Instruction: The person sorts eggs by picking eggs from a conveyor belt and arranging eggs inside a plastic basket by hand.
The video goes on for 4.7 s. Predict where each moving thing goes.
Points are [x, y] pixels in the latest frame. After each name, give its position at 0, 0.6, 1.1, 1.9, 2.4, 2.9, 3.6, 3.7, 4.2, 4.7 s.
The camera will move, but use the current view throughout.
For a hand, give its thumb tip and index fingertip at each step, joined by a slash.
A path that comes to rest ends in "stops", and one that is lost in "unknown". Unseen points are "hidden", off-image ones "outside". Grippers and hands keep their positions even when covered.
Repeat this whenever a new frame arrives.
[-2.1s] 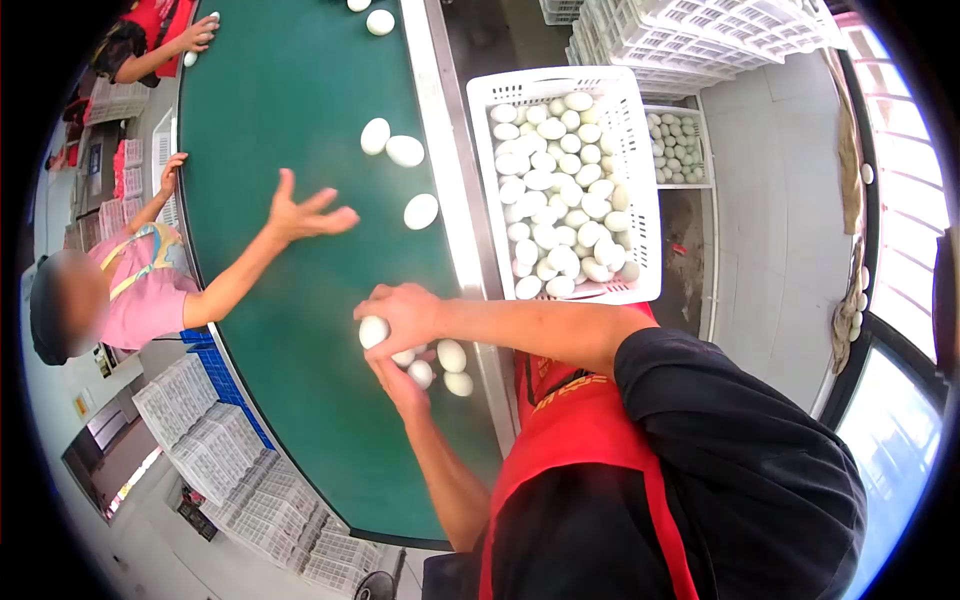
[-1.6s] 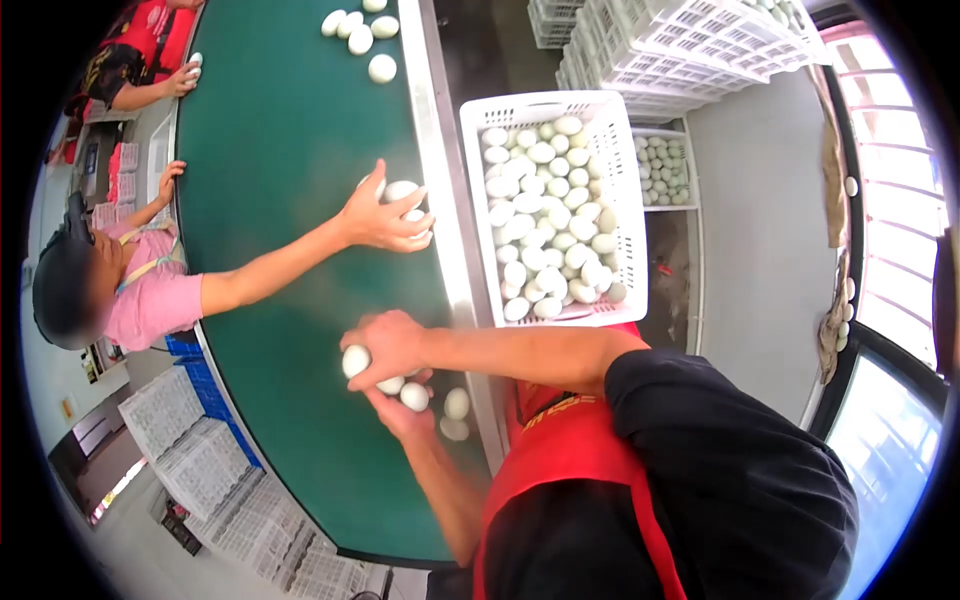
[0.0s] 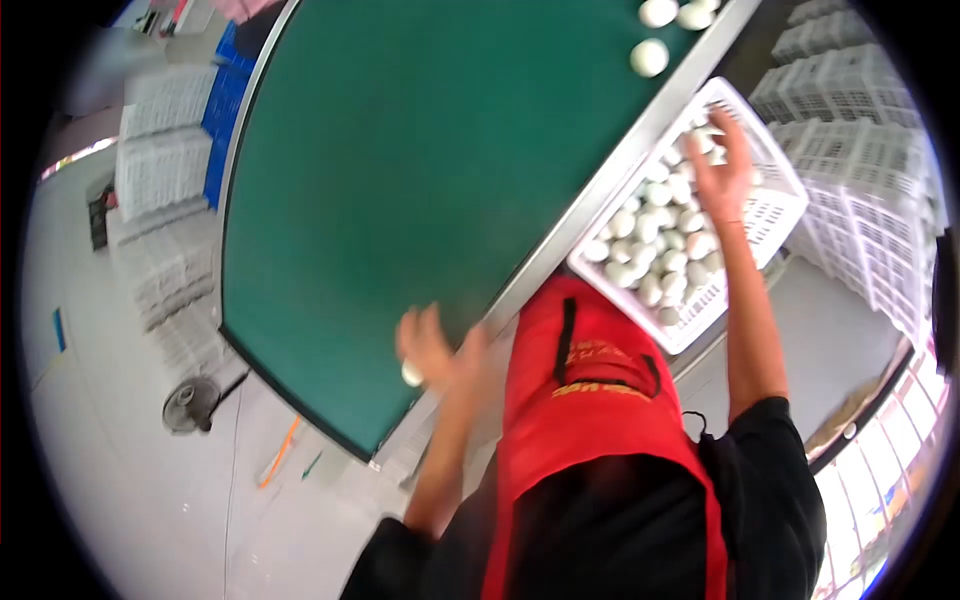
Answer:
pair of pale eggs: [415, 369] [427, 341] [556, 242] [683, 163] hidden hidden hidden hidden hidden hidden
handful of pale eggs: [660, 33] [644, 19] [714, 166] [741, 156] hidden hidden hidden hidden hidden hidden
pair of pale eggs: hidden hidden [682, 43] [682, 43] [577, 120] [616, 129] [741, 193] [746, 183] hidden hidden
handful of pale eggs: hidden hidden hidden outside outside outside outside outside outside [606, 74]
left hand: [476, 329]/[440, 311] [442, 341]/[414, 341] [602, 263]/[592, 226] [701, 185]/[704, 159] [583, 320]/[583, 308] [502, 375]/[502, 376] [485, 398]/[480, 401] [483, 398]/[478, 400] [461, 401]/[452, 402] [447, 405]/[438, 406]
right hand: [687, 135]/[713, 108] [617, 42]/[621, 10] [716, 155]/[706, 129] [732, 156]/[749, 144] [591, 143]/[590, 113] [618, 154]/[612, 113] [743, 214]/[730, 191] [747, 211]/[735, 192] [665, 88]/[688, 63] [577, 110]/[614, 72]

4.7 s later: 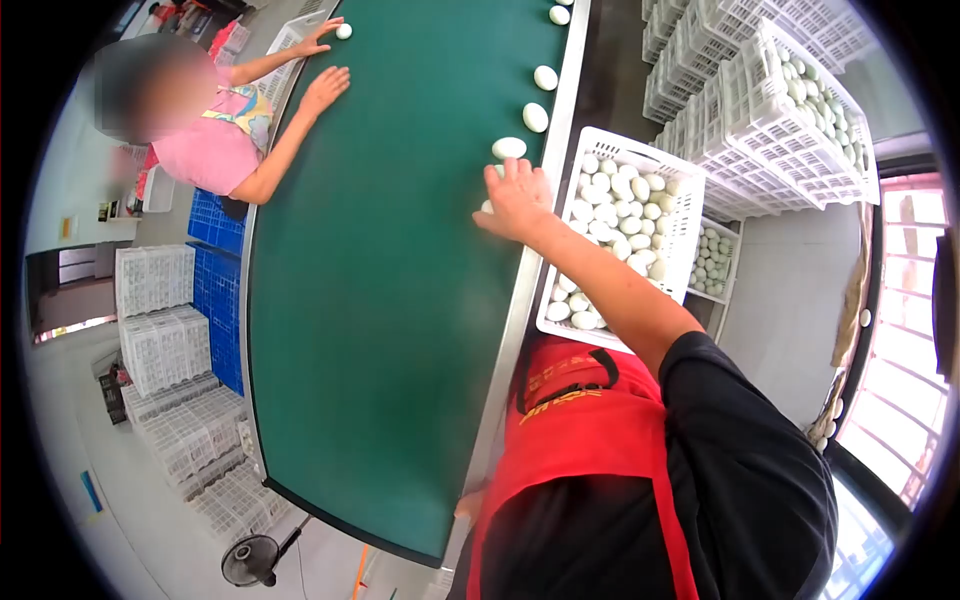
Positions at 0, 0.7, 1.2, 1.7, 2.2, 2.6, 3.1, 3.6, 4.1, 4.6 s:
handful of pale eggs: [499, 175] [487, 211] [560, 216] [648, 193] hidden hidden hidden hidden hidden hidden
pair of pale eggs: hidden [565, 51] [565, 51] [565, 51] [565, 51] [523, 118] [521, 210] [617, 170] hidden hidden
left hand: [490, 487]/[483, 491] [490, 492]/[483, 494] [484, 484]/[480, 485] [484, 498]/[483, 504] [487, 497]/[487, 507] [491, 498]/[487, 509] [462, 508]/[461, 506] [457, 497]/[460, 494] [456, 499]/[458, 495] [486, 502]/[483, 513]
right hand: [485, 214]/[498, 175] [482, 240]/[471, 215] [566, 231]/[564, 209] [651, 215]/[643, 197] [562, 116]/[575, 84] [511, 115]/[515, 85] [515, 222]/[507, 191] [604, 177]/[610, 155] [612, 218]/[617, 203] [602, 207]/[614, 203]

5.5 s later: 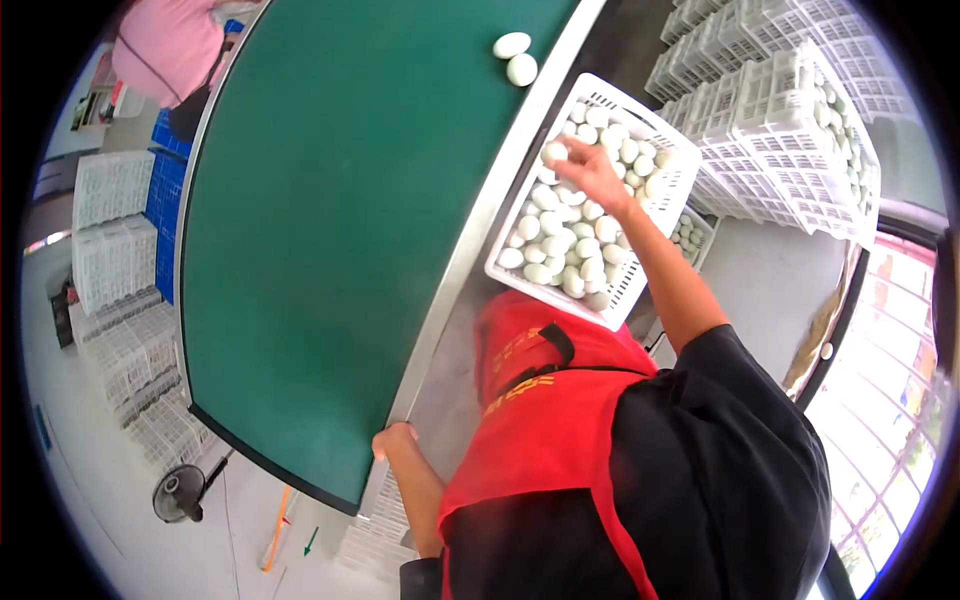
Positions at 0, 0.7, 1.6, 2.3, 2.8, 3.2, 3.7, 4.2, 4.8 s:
pair of pale eggs: [558, 156] [624, 184] hidden hidden hidden hidden hidden hidden hidden
pair of pale eggs: [516, 57] [516, 57] [454, 157] [608, 131] hidden hidden hidden hidden hidden
pair of pale eggs: hidden hidden [585, 44] [585, 44] [585, 44] [585, 44] [585, 44] [468, 192] [629, 134]
left hand: [404, 442]/[406, 450] [406, 450]/[402, 462] [403, 452]/[398, 460] [402, 448]/[400, 459] [379, 445]/[381, 442] [379, 443]/[381, 443] [399, 455]/[395, 466] [403, 448]/[401, 460] [377, 449]/[376, 445]
right hand: [552, 166]/[547, 150] [615, 184]/[622, 173] [437, 177]/[418, 152] [572, 140]/[589, 128] [608, 155]/[610, 140] [656, 157]/[665, 140] [489, 93]/[517, 51] [452, 224]/[447, 188] [610, 127]/[628, 144]

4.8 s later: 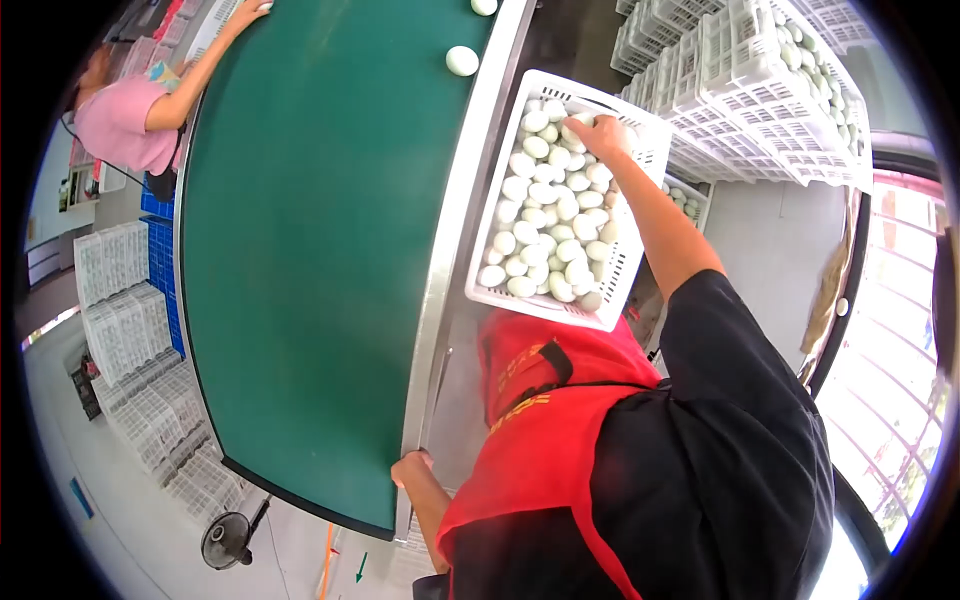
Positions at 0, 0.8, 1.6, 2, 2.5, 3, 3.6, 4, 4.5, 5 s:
handful of pale eggs: [471, 36] [471, 36] [471, 36] [389, 214] [356, 198] [599, 147] hidden hidden hidden hidden
left hand: [399, 477]/[398, 473] [398, 472]/[403, 470] [427, 472]/[428, 482] [430, 476]/[427, 486] [426, 470]/[426, 477] [405, 481]/[401, 479] [397, 476]/[399, 470] [399, 475]/[401, 467] [400, 477]/[400, 469] [415, 487]/[406, 491]
right hand: [566, 121]/[590, 133] [535, 109]/[552, 93] [408, 140]/[428, 98] [390, 243]/[365, 224] [370, 235]/[355, 215] [570, 170]/[570, 145] [588, 160]/[595, 138] [606, 209]/[601, 192] [626, 175]/[631, 168] [630, 176]/[630, 165]

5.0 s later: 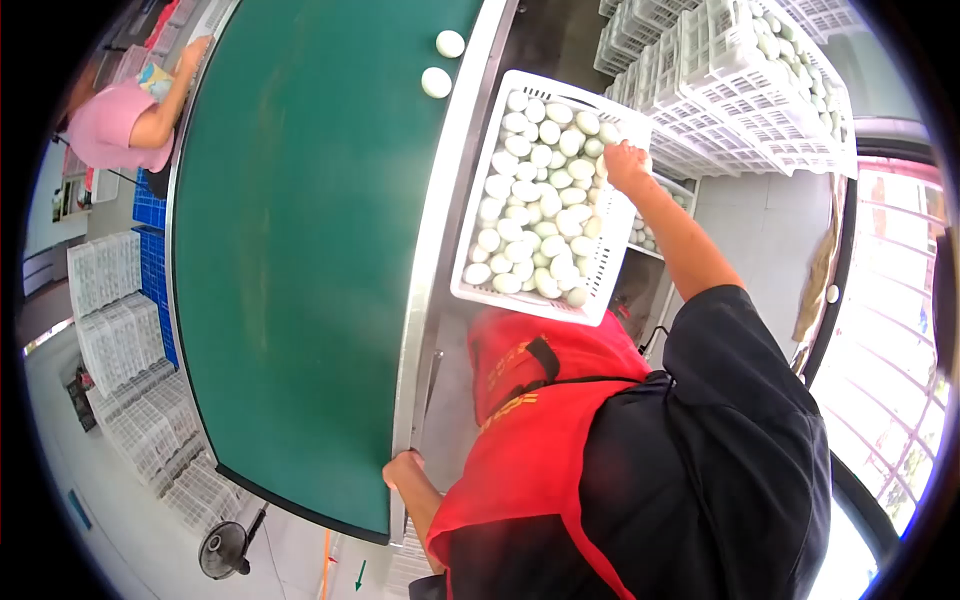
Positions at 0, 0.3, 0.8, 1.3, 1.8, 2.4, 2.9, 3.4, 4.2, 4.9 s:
pair of pale eggs: [442, 63] [442, 63] [423, 130] [403, 224] [591, 191] hidden hidden hidden hidden hidden
handful of pale eggs: hidden hidden hidden [413, 26] [413, 26] [413, 26] [361, 90] [368, 148] [365, 227] [554, 189]
pale egg: hidden hidden hidden hidden [396, 16] [396, 16] [396, 16] [367, 90] [287, 183] [287, 183]
left hand: [409, 489]/[400, 494] [415, 486]/[408, 494] [416, 477]/[416, 488] [417, 480]/[415, 491] [415, 477]/[415, 488] [417, 468]/[418, 477] [425, 480]/[423, 483] [419, 476]/[416, 483] stops
right hand: [612, 171]/[612, 160] [616, 155]/[611, 144] [401, 122]/[427, 84] [414, 238]/[404, 207] [594, 207]/[583, 190] [444, 69]/[470, 33] [394, 71]/[427, 46] [383, 127]/[390, 102] [380, 235]/[371, 214] [538, 187]/[556, 171]

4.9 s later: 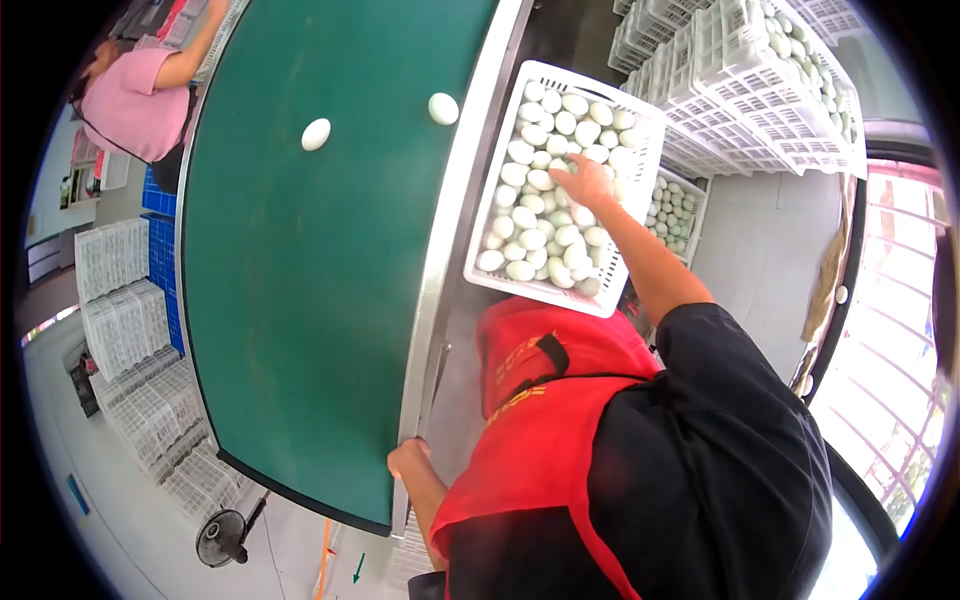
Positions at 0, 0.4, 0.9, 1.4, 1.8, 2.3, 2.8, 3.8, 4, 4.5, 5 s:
handful of pale eggs: [442, 108] [442, 108] [442, 108] [442, 108] [442, 108] [442, 108] [393, 184] [422, 184] [538, 182] [593, 150] hidden
right hand: [554, 175]/[571, 161] [546, 147]/[547, 147] [553, 150]/[556, 139] [537, 147]/[541, 136] [547, 132]/[559, 126] [418, 266]/[398, 240] [398, 192]/[393, 165] [431, 202]/[423, 170] [532, 195]/[531, 171] [572, 153]/[588, 135] [539, 191]/[542, 171]

